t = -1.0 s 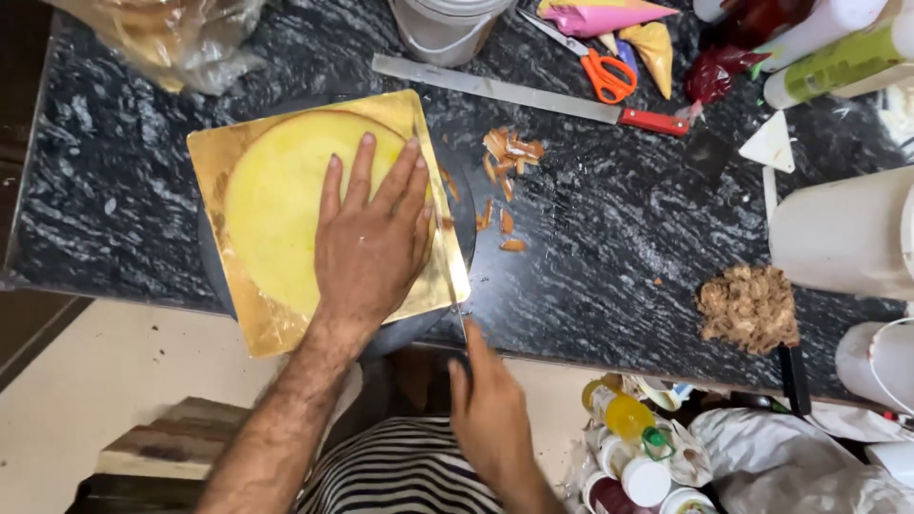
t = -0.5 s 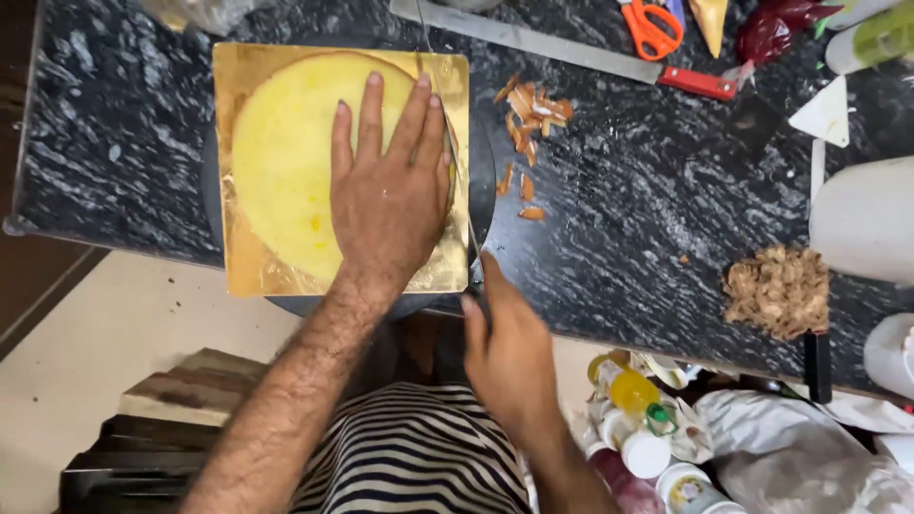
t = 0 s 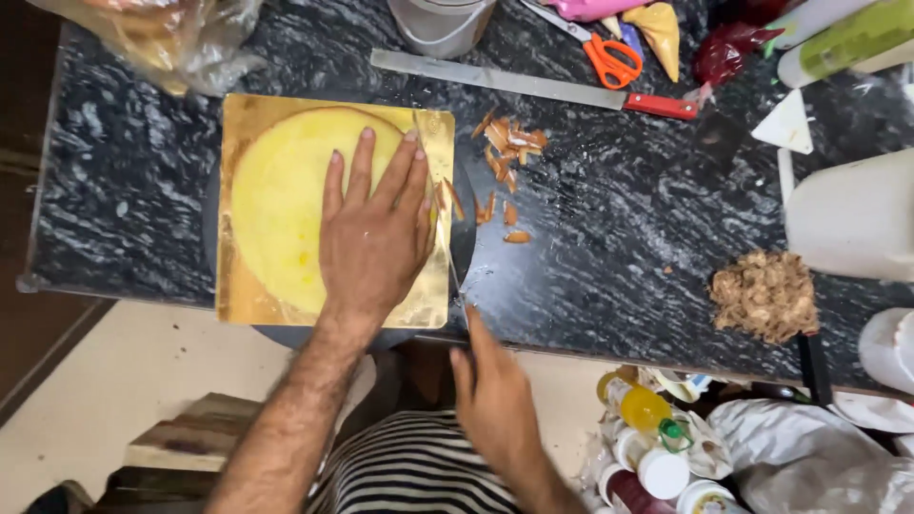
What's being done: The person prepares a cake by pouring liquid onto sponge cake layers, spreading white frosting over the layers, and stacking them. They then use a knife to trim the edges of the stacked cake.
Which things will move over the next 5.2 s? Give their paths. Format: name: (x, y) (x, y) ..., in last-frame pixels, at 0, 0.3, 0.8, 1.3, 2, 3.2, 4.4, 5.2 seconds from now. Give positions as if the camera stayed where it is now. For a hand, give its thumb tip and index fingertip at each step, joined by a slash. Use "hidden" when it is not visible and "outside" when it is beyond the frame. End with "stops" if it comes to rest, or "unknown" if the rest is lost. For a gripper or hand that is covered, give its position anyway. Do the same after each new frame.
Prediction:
square gold cake board: (336, 214) (338, 216) (337, 206) (341, 221) (336, 209) (336, 197) (341, 197) (346, 205)
dark round cake turntable: (340, 224) (339, 227) (338, 220) (341, 232) (338, 221) (331, 204) (329, 205) (335, 211)
long knife with dark wooden handle: (450, 257) (458, 268) (450, 245) (451, 254) (464, 235) (460, 257) (445, 220) (447, 221)
right hand: (458, 344)/(474, 298) (473, 362)/(491, 314) (455, 344)/(473, 298) (473, 359)/(490, 311) (469, 328)/(485, 282) (477, 397)/(493, 340) (462, 332)/(478, 286) (463, 324)/(478, 277)

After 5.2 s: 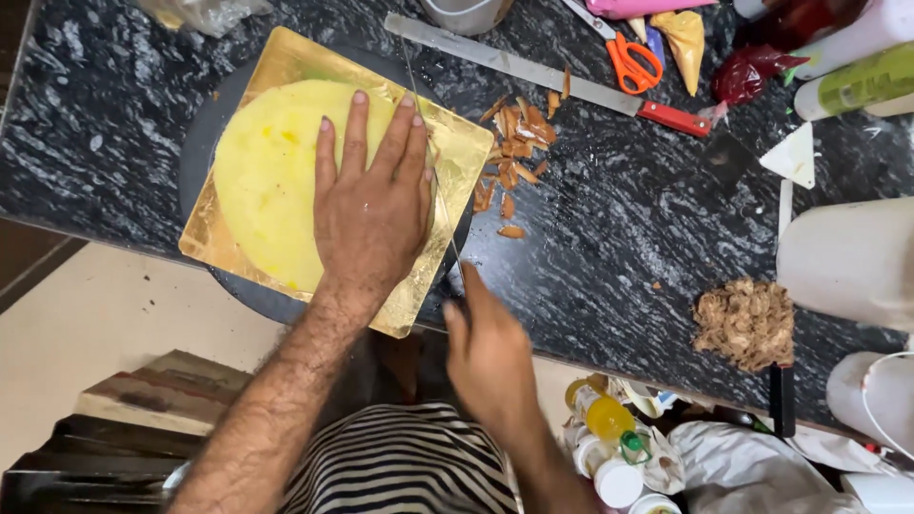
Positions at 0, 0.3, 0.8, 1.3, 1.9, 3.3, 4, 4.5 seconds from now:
round yellow sponge cake: (321, 188) (315, 186) (319, 181) (308, 173) (303, 180) (183, 191) stops
square gold cake board: (337, 184) (331, 183) (332, 179) (323, 174) (317, 176) (207, 197) stops
dark round cake turntable: (326, 190) (320, 188) (324, 183) (313, 176) (310, 178) (216, 198) stops
long knife with dark wooden handle: (443, 207) (466, 243) (434, 178) (449, 259) (472, 232) (408, 221) stops
clump of brown cake scraps: (744, 323) (744, 323) (744, 323) (744, 323) (744, 323) (706, 387) outside (687, 455)
left hand: (425, 166)/(416, 116) (419, 168)/(411, 119) (420, 168)/(406, 116) (413, 165)/(398, 115) (408, 164)/(392, 110) (628, 396)/(615, 361) outside/(755, 510) (681, 421)/(685, 413)
right hand: (452, 315)/(471, 268) (467, 336)/(486, 293) (442, 294)/(460, 247) (464, 369)/(481, 318) (469, 342)/(488, 298) (705, 379)/(698, 358) outside/(722, 473) (686, 472)/(724, 450)

